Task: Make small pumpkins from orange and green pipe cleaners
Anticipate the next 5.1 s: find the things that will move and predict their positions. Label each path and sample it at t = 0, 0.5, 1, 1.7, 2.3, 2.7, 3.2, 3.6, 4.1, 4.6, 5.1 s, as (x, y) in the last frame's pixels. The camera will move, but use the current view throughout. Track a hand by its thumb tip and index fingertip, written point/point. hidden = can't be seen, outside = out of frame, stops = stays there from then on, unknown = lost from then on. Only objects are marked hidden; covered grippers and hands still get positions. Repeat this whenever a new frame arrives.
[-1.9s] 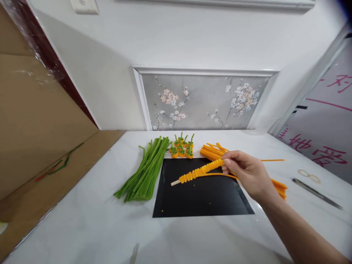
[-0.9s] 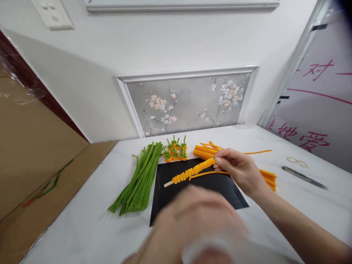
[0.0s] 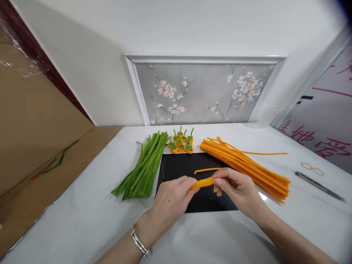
coiled orange pipe cleaner: (200, 183) (199, 185) (199, 187) (200, 190) (195, 188) (195, 190) (196, 188) (201, 191) (190, 185) (187, 185) (179, 177)
wooden stick: (197, 185) (196, 186) (195, 187) (207, 189) (206, 187) (207, 188) (207, 187) (203, 192) (201, 186) (202, 185) (211, 179)
left hand: (194, 188)/(198, 188) (194, 189)/(192, 192) (195, 189)/(193, 193) (199, 194)/(201, 194) (198, 193)/(199, 191) (195, 193)/(200, 193) (203, 200)/(199, 181) (200, 192)/(201, 197) (191, 187)/(193, 191) (190, 185)/(190, 191) (186, 176)/(189, 179)
right hand: (215, 179)/(213, 181) (214, 181)/(213, 185) (214, 183)/(212, 188) (211, 188)/(205, 192) (214, 187)/(206, 190) (217, 187)/(212, 192) (214, 188)/(211, 191) (211, 191)/(207, 197) (212, 186)/(206, 183) (215, 182)/(211, 185) (228, 177)/(227, 182)

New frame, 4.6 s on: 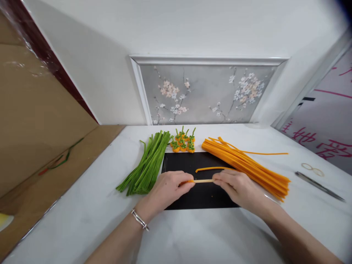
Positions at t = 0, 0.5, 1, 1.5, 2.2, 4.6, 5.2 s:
coiled orange pipe cleaner: (189, 181) (182, 173) (193, 177) (200, 185) (200, 182) (205, 191) (199, 184)
wooden stick: (203, 181) (212, 177) (222, 164) (220, 168) stops
green pipe cleaner: hidden hidden hidden hidden hidden (138, 153) (123, 198)
green pipe cleaner: hidden hidden hidden hidden hidden (116, 149) (148, 189)
left hand: (192, 182)/(192, 188) (188, 173)/(191, 175) (195, 181)/(198, 173) (202, 191)/(202, 170) (201, 186)/(205, 179) (201, 196)/(207, 196) (196, 197)/(204, 184)
right hand: (217, 179)/(212, 182) (229, 175)/(228, 180) (233, 172)/(236, 175) (207, 188)/(202, 181) (211, 185)/(205, 183) (147, 150)/(126, 160) (135, 183)/(124, 192)

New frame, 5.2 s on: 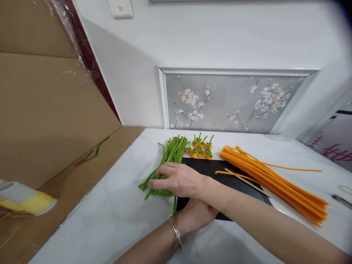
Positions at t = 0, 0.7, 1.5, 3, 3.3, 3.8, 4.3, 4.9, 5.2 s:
coiled orange pipe cleaner: (221, 189) (214, 180) (213, 179) (220, 189) (218, 184) (221, 191) (224, 183) (225, 186) (222, 185)
green pipe cleaner: (150, 193) (239, 162) (276, 184) (270, 189) (262, 189) (270, 191) (275, 189) (263, 191) (247, 187)
left hand: (216, 203)/(224, 190) (215, 184)/(219, 178) (218, 183)/(218, 177) (219, 192)/(224, 191) (217, 188)/(220, 187) (218, 192)/(224, 192) (221, 188)/(223, 181) stops
right hand: (161, 180)/(151, 187) (250, 160)/(236, 160) (253, 181)/(239, 176) (240, 191)/(229, 185) (243, 188)/(236, 181) (244, 189)/(238, 195) (250, 184)/(242, 183) (244, 189)/(238, 180) (250, 187)/(243, 185)

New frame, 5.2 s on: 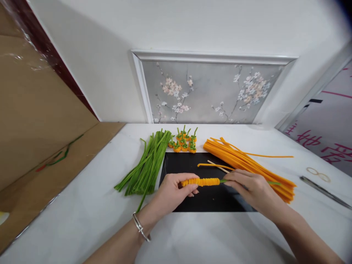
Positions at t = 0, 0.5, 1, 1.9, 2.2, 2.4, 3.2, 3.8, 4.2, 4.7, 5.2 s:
coiled orange pipe cleaner: (201, 182) (203, 180) (208, 181) (205, 189) (207, 191) (205, 187) (205, 191) (202, 183) (205, 188) (204, 172) (207, 175)
green pipe cleaner: (225, 181) (228, 179) (229, 176) (220, 190) (220, 192) (218, 186) (215, 192) (220, 181) (222, 179) (235, 188) (235, 195)
left hand: (197, 186)/(202, 179) (201, 189)/(201, 174) (198, 185)/(202, 178) (199, 192)/(199, 191) (202, 196)/(199, 196) (198, 193)/(198, 194) (201, 193)/(204, 194) (199, 184)/(203, 178) (203, 212)/(209, 184) (198, 192)/(196, 175) (205, 195)/(203, 173)
right hand: (228, 181)/(222, 179) (227, 179)/(222, 180) (230, 177)/(223, 177) (219, 188)/(213, 190) (216, 193)/(210, 188) (220, 189)/(213, 183) (214, 191)/(209, 191) (223, 182)/(215, 180) (223, 180)/(215, 175) (233, 192)/(224, 198) (232, 193)/(221, 190)

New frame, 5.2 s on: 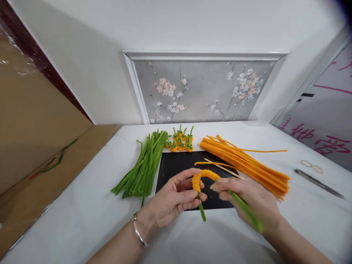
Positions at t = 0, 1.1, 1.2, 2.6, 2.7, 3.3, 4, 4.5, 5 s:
coiled orange pipe cleaner: (202, 174) (191, 159) (191, 159) (196, 173) (197, 173) (200, 174) (204, 198) (202, 191) (205, 195)
green pipe cleaner: (230, 192) (209, 167) (209, 167) (214, 180) (214, 180) (217, 181) (224, 210) (221, 198) (219, 196)
left hand: (200, 194)/(199, 172) (196, 179)/(190, 165) (197, 180)/(191, 166) (196, 172)/(193, 171) (197, 173)/(193, 173) (195, 173)/(194, 175) (207, 204)/(207, 199) (205, 193)/(209, 192) (206, 197)/(211, 193)
right hand: (227, 190)/(216, 188) (213, 189)/(213, 197) (213, 189)/(213, 197) (207, 208)/(206, 219) (207, 210)/(206, 221) (206, 204)/(203, 212) (222, 203)/(231, 214) (223, 193)/(232, 205) (220, 192)/(231, 203)

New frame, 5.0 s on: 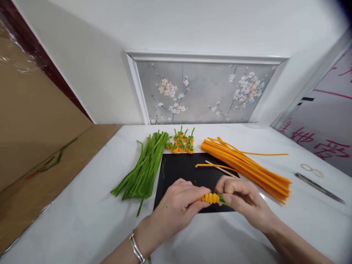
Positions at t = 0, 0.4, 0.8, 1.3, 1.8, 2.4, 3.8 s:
coiled orange pipe cleaner: (208, 198) (208, 199) (204, 196) (201, 193) (202, 194) (206, 186) (205, 189)
green pipe cleaner: (222, 199) (223, 201) (217, 201) (214, 199) (213, 199) (216, 192) (212, 197)
left hand: (208, 200)/(214, 196) (205, 201)/(212, 202) (206, 201)/(210, 195) (204, 195)/(208, 195) (208, 204)/(210, 190) (202, 191)/(205, 186) (200, 192)/(203, 193)
right hand: (223, 195)/(234, 207) (223, 196)/(237, 208) (221, 195)/(232, 208) (222, 192)/(218, 197) (219, 190)/(213, 195) (227, 185)/(225, 184) (224, 192)/(216, 192)

